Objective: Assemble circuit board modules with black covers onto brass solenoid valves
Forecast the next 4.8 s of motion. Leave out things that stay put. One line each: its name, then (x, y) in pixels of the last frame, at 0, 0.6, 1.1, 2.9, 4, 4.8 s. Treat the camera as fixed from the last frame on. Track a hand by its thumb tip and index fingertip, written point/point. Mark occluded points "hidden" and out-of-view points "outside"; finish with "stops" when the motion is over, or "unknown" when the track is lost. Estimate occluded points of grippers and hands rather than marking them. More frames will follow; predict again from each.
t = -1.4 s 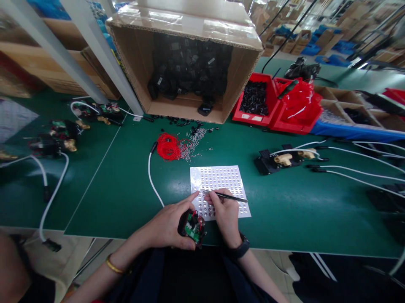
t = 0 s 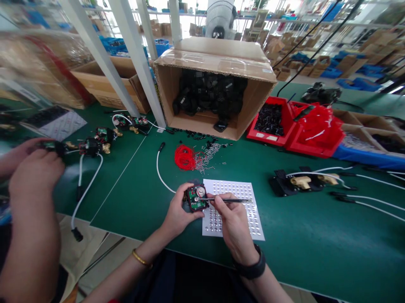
circuit board module with brass valve and white cable: (197, 198) (197, 198) (198, 194) (203, 199) (184, 195) (194, 204)
black tweezers: (225, 199) (226, 199) (228, 196) (237, 189) (210, 195) hidden
black plastic cover: hidden hidden hidden (234, 198) (192, 195) (193, 211)
left hand: (204, 214)/(192, 186) (203, 214)/(192, 186) (202, 208)/(193, 187) (212, 211)/(203, 184) (196, 212)/(185, 184) (199, 214)/(194, 197)
right hand: (217, 197)/(220, 199) (213, 197)/(216, 198) (213, 195)/(213, 196) (242, 191)/(225, 189) (194, 205)/(195, 194) (214, 210)/(203, 202)

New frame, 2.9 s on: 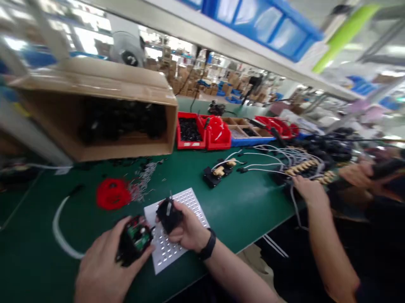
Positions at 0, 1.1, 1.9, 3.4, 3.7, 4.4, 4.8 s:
circuit board module with brass valve and white cable: (136, 238) (111, 248) (130, 250) hidden (158, 218) (151, 226) (150, 226)
black tweezers: (170, 205) (145, 227) hidden hidden (190, 202) (169, 200) (169, 208)
black plastic cover: (168, 216) (122, 242) (131, 260) hidden hidden hidden hidden
left hand: (149, 245)/(132, 220) (132, 260)/(111, 233) (139, 258)/(130, 241) unknown
right hand: (173, 205)/(159, 212) (124, 254)/(128, 238) (156, 240)/(142, 240) unknown

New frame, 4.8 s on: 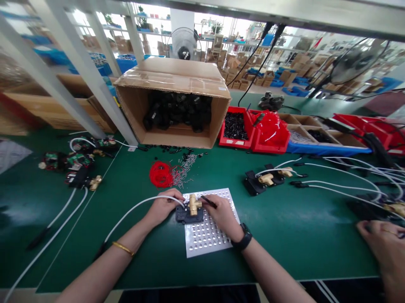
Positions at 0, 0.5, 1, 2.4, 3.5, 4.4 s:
black tweezers: (208, 202) (196, 156) (190, 160) hidden (212, 220) hidden
left hand: (184, 203)/(184, 204) (181, 201)/(184, 206) (170, 211)/(179, 201) (172, 228)/(172, 228) (183, 225)/(182, 228) (191, 222)/(183, 201)
right hand: (206, 204)/(199, 204) (194, 162)/(195, 157) (195, 161)/(194, 163) (203, 161)/(202, 160) (208, 222)/(206, 224) (208, 225)/(202, 227)

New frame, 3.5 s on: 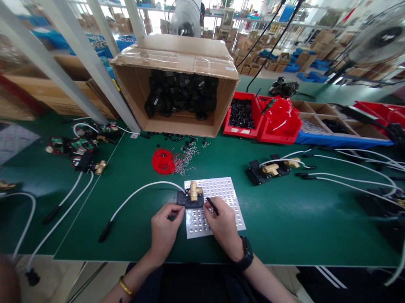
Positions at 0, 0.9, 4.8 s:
circuit board module with brass valve and white cable: (190, 198) (190, 198) (262, 165)
circuit board module with brass valve and white cable: (84, 162) (84, 162) (137, 204)
black tweezers: (213, 206) hidden (243, 206)
left hand: (184, 209)/(183, 212) (191, 207)/(184, 187) (147, 210)/(126, 190)
right hand: (208, 207)/(206, 209) (208, 210)/(202, 212) (224, 202)/(218, 196)

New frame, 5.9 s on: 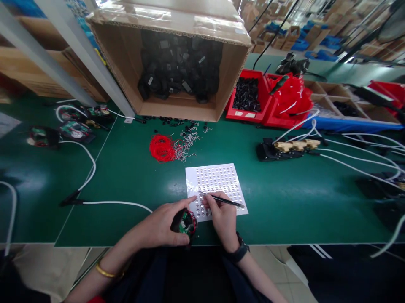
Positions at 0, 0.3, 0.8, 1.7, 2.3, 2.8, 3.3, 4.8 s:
circuit board module with brass valve and white cable: (185, 223) (185, 223) (177, 195) (179, 189) (179, 188) (179, 189) (178, 188) (173, 187)
black tweezers: (223, 199) (223, 199) (226, 200) (210, 189) (210, 187) (209, 187) (209, 185) hidden
left hand: (189, 242)/(195, 198) (188, 238)/(195, 197) (185, 218)/(172, 183) (187, 203)/(168, 174) (187, 203)/(171, 175) (186, 203)/(171, 176) (186, 200)/(170, 175) (184, 200)/(169, 177)
right hand: (208, 195)/(207, 197) (207, 196)/(206, 201) (213, 196)/(215, 196) (199, 187)/(202, 187) (198, 186)/(200, 187) (194, 187)/(199, 187) (194, 183)/(196, 184) (289, 190)/(285, 194)

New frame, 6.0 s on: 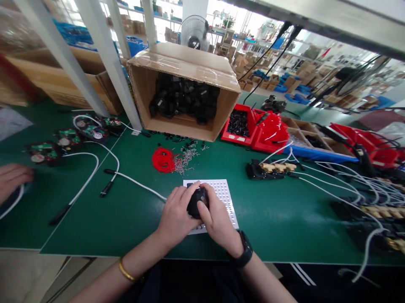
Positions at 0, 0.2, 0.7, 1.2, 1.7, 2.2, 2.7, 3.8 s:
circuit board module with brass valve and white cable: (193, 206) (183, 200) (181, 196) (180, 199) (176, 197) (178, 206) (178, 206) (180, 211)
black tweezers: hidden (208, 200) (203, 201) (200, 203) (190, 213) (216, 174) (196, 148) (197, 196)
black plastic cover: (198, 201) (192, 198) (185, 198) (184, 200) (176, 206) hidden hidden hidden
left hand: (199, 210)/(199, 185) (191, 211)/(185, 187) (178, 184)/(181, 178) (182, 184)/(187, 186) (143, 185)/(153, 168) (188, 168)/(189, 168) (182, 156)/(183, 158) (167, 208)/(174, 209)
right hand: (199, 202)/(200, 184) (192, 206)/(191, 189) (183, 208)/(184, 198) (181, 207)/(186, 201) (191, 201)/(182, 195) (209, 172)/(204, 172) (201, 156)/(198, 156) (196, 198)/(183, 195)

